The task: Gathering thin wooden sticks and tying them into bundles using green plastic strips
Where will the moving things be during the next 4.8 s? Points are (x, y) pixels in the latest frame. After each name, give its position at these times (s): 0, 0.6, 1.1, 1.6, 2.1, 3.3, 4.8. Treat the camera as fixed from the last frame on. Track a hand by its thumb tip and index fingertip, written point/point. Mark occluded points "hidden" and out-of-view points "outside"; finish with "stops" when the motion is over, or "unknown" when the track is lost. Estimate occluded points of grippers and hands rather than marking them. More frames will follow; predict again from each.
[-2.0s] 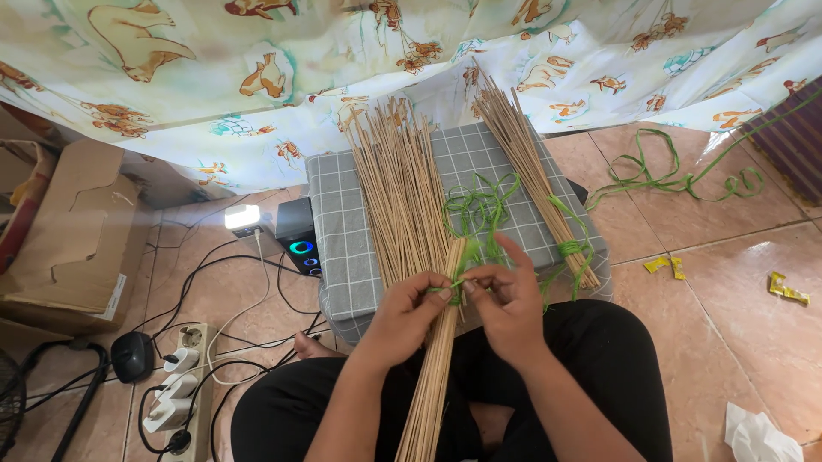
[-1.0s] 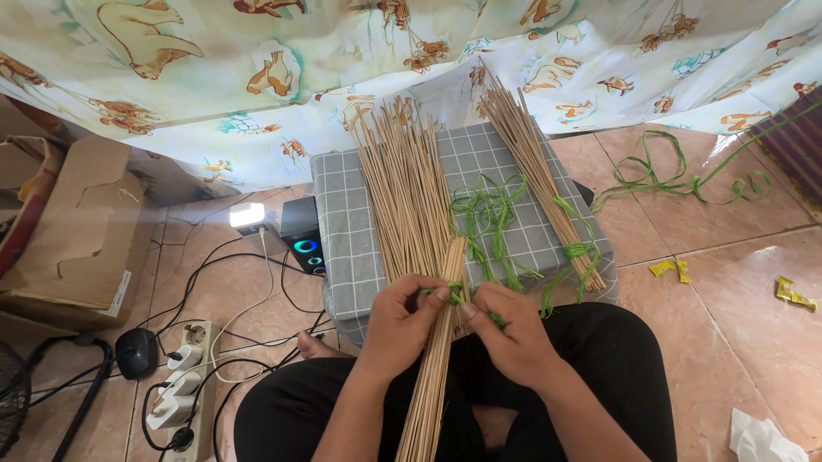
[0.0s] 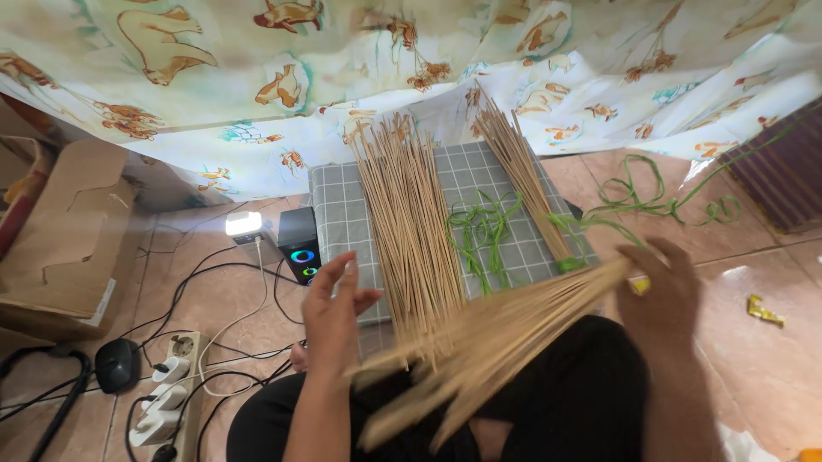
bundle of thin wooden sticks: (495, 336) (609, 207) (543, 190) stops
green plastic strip: (614, 244) (648, 328) (582, 266) (585, 255) stops
left hand: (355, 270)/(355, 256) (386, 274)/(389, 264) (401, 277)/(401, 271) (406, 280)/(395, 272) (424, 285)/(422, 270) (425, 290)/(421, 270) (419, 290)/(414, 268)
right hand: (617, 279)/(618, 252) (640, 297)/(648, 278) (571, 235)/(576, 231) (577, 227)/(586, 222) (446, 302)/(458, 272) (445, 304)/(462, 264) (444, 294)/(463, 262)

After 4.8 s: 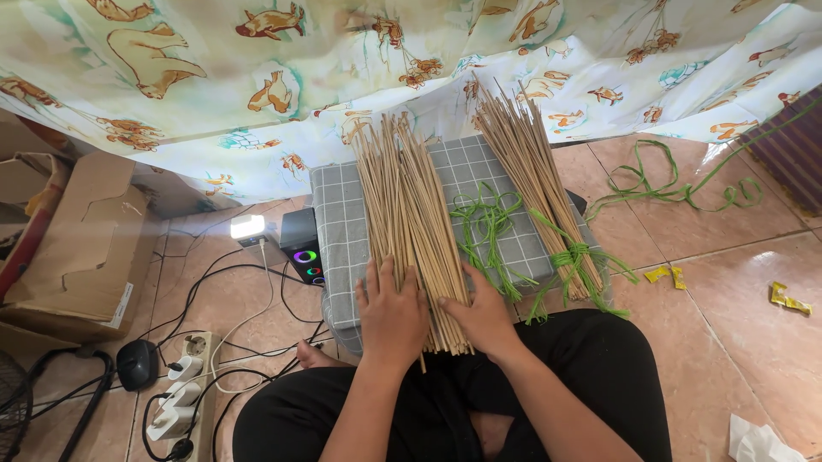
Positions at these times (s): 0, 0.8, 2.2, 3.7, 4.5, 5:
bundle of thin wooden sticks: (433, 235) (435, 236) (411, 243) (290, 129) (420, 139) (315, 154)
green plastic strip: (473, 237) (473, 237) (473, 237) (480, 249) (449, 229) (514, 233)
left hand: (420, 294)/(415, 271) (421, 302)/(423, 275) (440, 307)/(431, 271) (358, 226)/(360, 230) (437, 240)/(434, 240) (383, 256)/(379, 255)
right hand: (444, 297)/(464, 264) (451, 309)/(467, 261) (492, 379)/(476, 305) (497, 277)/(492, 273) (467, 224)/(460, 220) (730, 222)/(728, 215)

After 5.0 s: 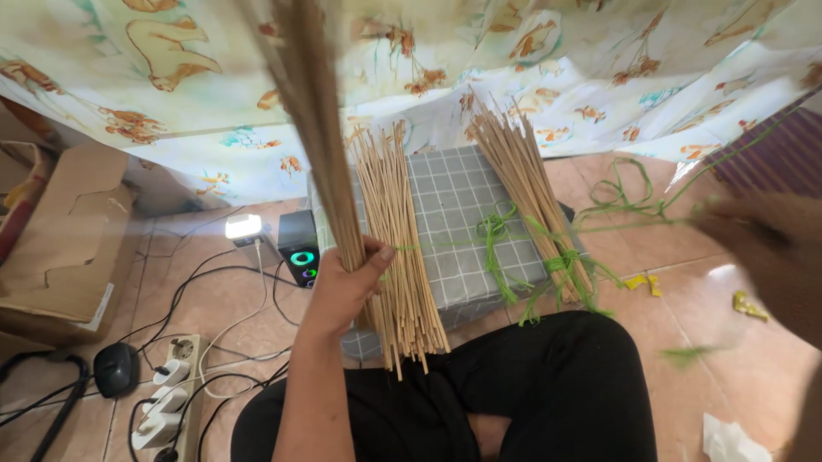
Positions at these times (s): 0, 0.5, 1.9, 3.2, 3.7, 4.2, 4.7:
bundle of thin wooden sticks: (326, 154) (382, 140) (297, 182) (225, 386) outside outside outside
green plastic strip: (514, 234) (460, 270) (471, 270) (495, 370) (527, 326) (509, 367) (465, 379)
left hand: (389, 255)/(383, 254) (403, 259)/(401, 270) (403, 262)/(418, 263) (454, 407)/(430, 393) (462, 401)/(446, 407) (487, 410)/(480, 409) (431, 341)/(441, 365)
right hand: (705, 225)/(703, 219) (814, 391)/(816, 402) (460, 310)/(452, 290) (507, 426)/(504, 399) (535, 331)/(522, 294) (490, 364)/(502, 345) (489, 399)/(478, 399)

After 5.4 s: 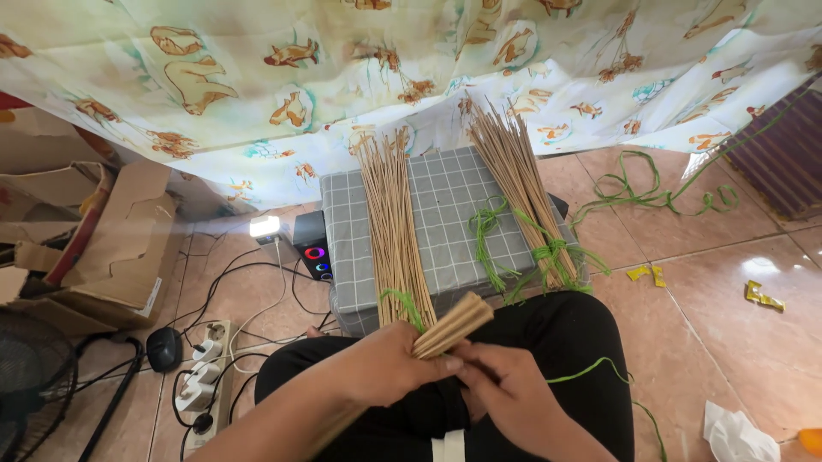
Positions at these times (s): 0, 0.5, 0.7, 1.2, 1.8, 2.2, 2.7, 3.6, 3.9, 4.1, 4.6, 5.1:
bundle of thin wooden sticks: (337, 417) (248, 356) (239, 374) (270, 391) (244, 388) (234, 390) (229, 404) (293, 421) (378, 396) (405, 369) (430, 374) (441, 350)
green plastic strip: (417, 321) (490, 373) (472, 322) (466, 340) (436, 328) (423, 329) (423, 330) (458, 350) (420, 290) (438, 303) (462, 307) (469, 283)
left hand: (451, 368)/(459, 366) (443, 379)/(433, 385) (421, 352)/(402, 345) (440, 351)/(425, 354) (401, 332)/(396, 336) (388, 334)/(382, 334) (392, 334)/(386, 338) (472, 374)/(447, 371) (440, 284)/(433, 288) (461, 316)/(460, 312) (497, 312)/(471, 307) (469, 250)/(488, 279)
right hand: (462, 373)/(445, 360) (494, 341)/(484, 336) (450, 365)/(443, 363) (463, 368)/(465, 364) (469, 428)/(474, 422) (448, 417)/(443, 417) (475, 439)/(470, 417) (478, 357)/(457, 352) (486, 334)/(480, 338) (498, 320)/(490, 322) (511, 336)/(510, 328) (481, 300)/(477, 301)

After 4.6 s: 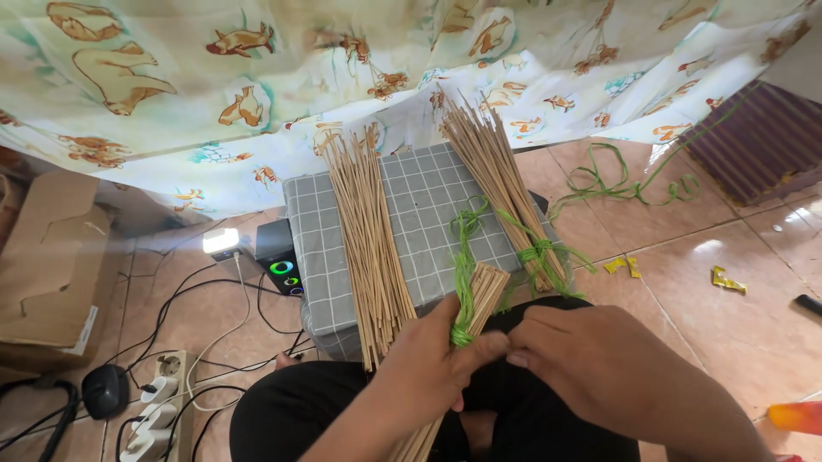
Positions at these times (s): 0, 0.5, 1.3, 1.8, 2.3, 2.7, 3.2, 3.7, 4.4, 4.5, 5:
bundle of thin wooden sticks: (430, 417) (441, 389) (439, 353) (444, 358) (438, 369) (430, 359) (431, 362) (430, 361) (428, 358) stops
green plastic strip: (461, 334) (469, 307) (448, 279) (450, 277) (429, 286) (437, 272) (443, 291) (439, 274) (439, 279) (438, 281) (431, 278)
left hand: (503, 338)/(468, 329) (465, 267)/(487, 297) (422, 258)/(441, 262) (421, 262)/(442, 274) (443, 269)/(450, 266) (438, 265)/(441, 261) (426, 259)/(439, 278) (452, 283)/(451, 280) (430, 280)/(438, 286) (427, 280)/(434, 287) (421, 280)/(428, 281)
right hand: (521, 366)/(520, 356) (486, 329)/(481, 331) (459, 255)/(451, 268) (469, 252)/(447, 259) (441, 287)/(430, 275) (444, 278)/(433, 276) (442, 283)/(433, 278) (441, 251)/(448, 274) (448, 279)/(486, 212) (448, 278)/(481, 224) (438, 286)/(432, 275)

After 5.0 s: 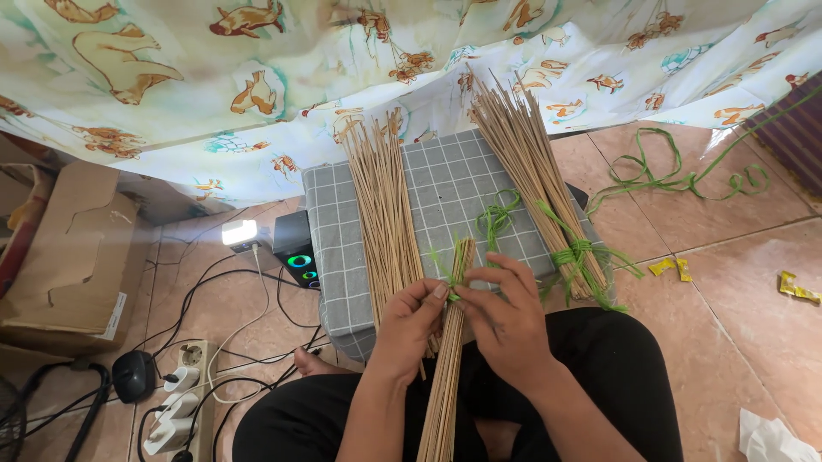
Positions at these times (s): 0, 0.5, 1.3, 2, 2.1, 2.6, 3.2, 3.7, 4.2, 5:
bundle of thin wooden sticks: (443, 385) (427, 380) (512, 382) (566, 153) (556, 148) (545, 166) (547, 180) stops
bundle of thin wooden sticks: (388, 239) (388, 239) (388, 239) (388, 239) (388, 239) (393, 246) (387, 243) (395, 254) (406, 252) (342, 228)
green plastic strip: (455, 293) (438, 294) (621, 246) (593, 255) (581, 241) (637, 264) (573, 234) stops
left hand: (443, 293)/(452, 295) (402, 280)/(398, 286) (374, 317)/(358, 266) (378, 283)/(366, 273) (381, 282)/(370, 273) (384, 286)/(368, 278) (384, 296)/(383, 287) (383, 298)/(378, 286) (398, 307)/(413, 295) (397, 270)/(401, 264)
right hand: (463, 304)/(457, 292) (498, 299)/(509, 317) (630, 269)/(623, 241) (598, 237)/(610, 202) (573, 214)/(589, 189) (545, 228)/(559, 202) (414, 314)/(419, 275) (417, 325)/(439, 273) (404, 335)/(418, 269) (411, 372)/(423, 306)

